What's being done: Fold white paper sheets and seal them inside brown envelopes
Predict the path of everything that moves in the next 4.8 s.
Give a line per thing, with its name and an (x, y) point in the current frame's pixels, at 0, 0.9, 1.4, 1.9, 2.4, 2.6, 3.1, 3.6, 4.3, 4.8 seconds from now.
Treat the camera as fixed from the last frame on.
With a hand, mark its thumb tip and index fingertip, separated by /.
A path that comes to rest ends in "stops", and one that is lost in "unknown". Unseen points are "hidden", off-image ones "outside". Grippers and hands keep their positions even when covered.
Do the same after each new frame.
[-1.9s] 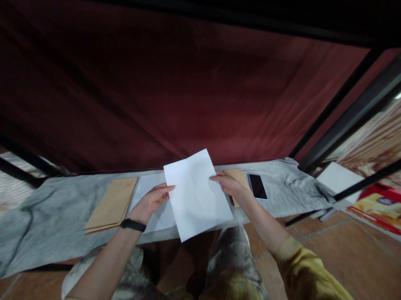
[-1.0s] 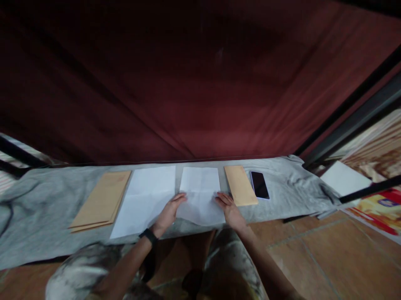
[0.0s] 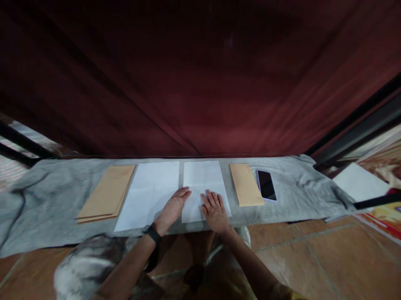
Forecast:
left hand: (181, 201)/(193, 194) (205, 217)/(209, 204) (204, 216)/(209, 204) (204, 217)/(204, 203) (212, 196)/(214, 186) (209, 191)/(209, 181) (207, 206)/(208, 195) (203, 222)/(207, 208) (202, 220)/(207, 208) (198, 222)/(210, 209)
right hand: (202, 208)/(201, 196) (190, 183)/(187, 176) (198, 173)/(197, 165) (209, 184)/(211, 175) (212, 203)/(213, 192) (212, 202)/(213, 191) (212, 203)/(214, 191) (214, 203)/(215, 192) (213, 216)/(212, 203) (213, 220)/(213, 207)

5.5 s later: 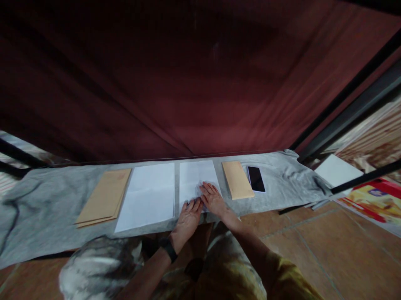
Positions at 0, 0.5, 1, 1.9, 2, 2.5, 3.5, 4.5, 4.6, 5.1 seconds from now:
white paper sheet: (199, 185) (199, 185) (199, 185) (199, 185) (199, 185) (199, 184) (200, 198) (200, 194) (199, 191) (198, 188)
left hand: (195, 213)/(203, 205) (195, 214)/(203, 204) (197, 214)/(203, 204) (196, 213)/(204, 202) (196, 213)/(204, 203) (197, 213)/(204, 204) (173, 221)/(190, 209) (185, 204)/(186, 206) (184, 200)/(185, 205) (185, 197)/(187, 198)
right hand: (203, 197)/(200, 188) (202, 186)/(201, 178) (203, 174)/(203, 167) (200, 189)/(198, 180) (206, 198)/(204, 188) (214, 212)/(209, 200) (221, 218)/(215, 215) (218, 201)/(216, 201) (218, 197)/(217, 196) (217, 192)/(217, 196)

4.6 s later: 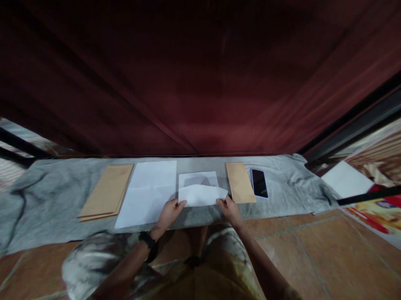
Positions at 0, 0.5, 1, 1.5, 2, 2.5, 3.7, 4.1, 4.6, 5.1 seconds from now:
left hand: (185, 201)/(185, 205) (186, 199)/(188, 198) (185, 205)/(184, 210) (182, 193)/(181, 194) (183, 193)/(180, 192) (183, 191)/(180, 189) (205, 203)/(205, 192) (202, 204)/(205, 191) (200, 191)/(199, 179) (195, 191)/(188, 180)
right hand: (219, 200)/(219, 199) (218, 195)/(218, 199) (218, 202)/(216, 203) (221, 194)/(219, 194) (220, 192)/(220, 190) (219, 189)/(220, 188) (218, 191)/(219, 185) (199, 190)/(199, 183) (205, 192)/(205, 182) (205, 192)/(208, 181)

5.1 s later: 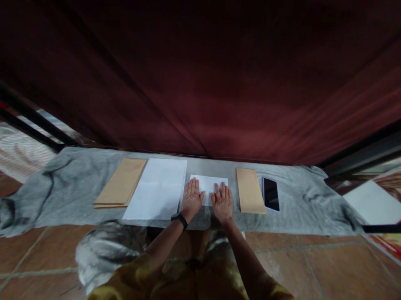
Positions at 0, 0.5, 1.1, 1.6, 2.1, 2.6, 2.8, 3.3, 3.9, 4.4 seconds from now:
left hand: (202, 193)/(197, 181) (204, 204)/(206, 192) (204, 208)/(203, 195) (203, 216)/(205, 203) (200, 213)/(200, 199) (197, 214)/(204, 201) (201, 212)/(209, 201) (201, 213)/(211, 204) (196, 216)/(204, 208) (195, 217)/(206, 207)
right hand: (213, 195)/(216, 185) (212, 193)/(216, 183) (217, 190)/(221, 181) (216, 185)/(217, 177) (222, 182)/(221, 182) (224, 194)/(225, 198) (223, 193)/(224, 197) unknown

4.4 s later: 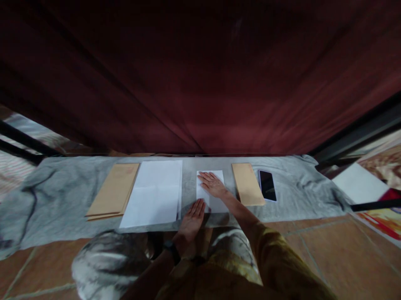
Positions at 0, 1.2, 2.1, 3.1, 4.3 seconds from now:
left hand: (196, 217)/(206, 205) (204, 206)/(208, 196) (201, 204)/(198, 192) (212, 217)/(210, 205) (203, 214)/(210, 206)
right hand: (202, 185)/(197, 178) (214, 194)/(215, 183) (215, 194)/(215, 183) (214, 194)/(214, 183) (217, 208)/(217, 196)

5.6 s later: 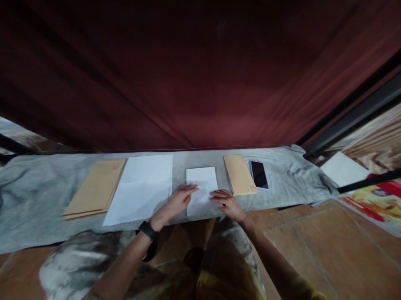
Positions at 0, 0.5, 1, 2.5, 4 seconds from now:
white paper sheet: (202, 190) (202, 188) (202, 187) (201, 181) (200, 179)
left hand: (191, 197)/(202, 192) (202, 188)/(206, 179) (191, 209)/(198, 203) (189, 185)/(188, 190) (188, 183)/(188, 188)
right hand: (219, 205)/(209, 202) (217, 203)/(210, 198) (214, 203)/(210, 200) (213, 183)/(214, 182) (213, 181)/(214, 178)

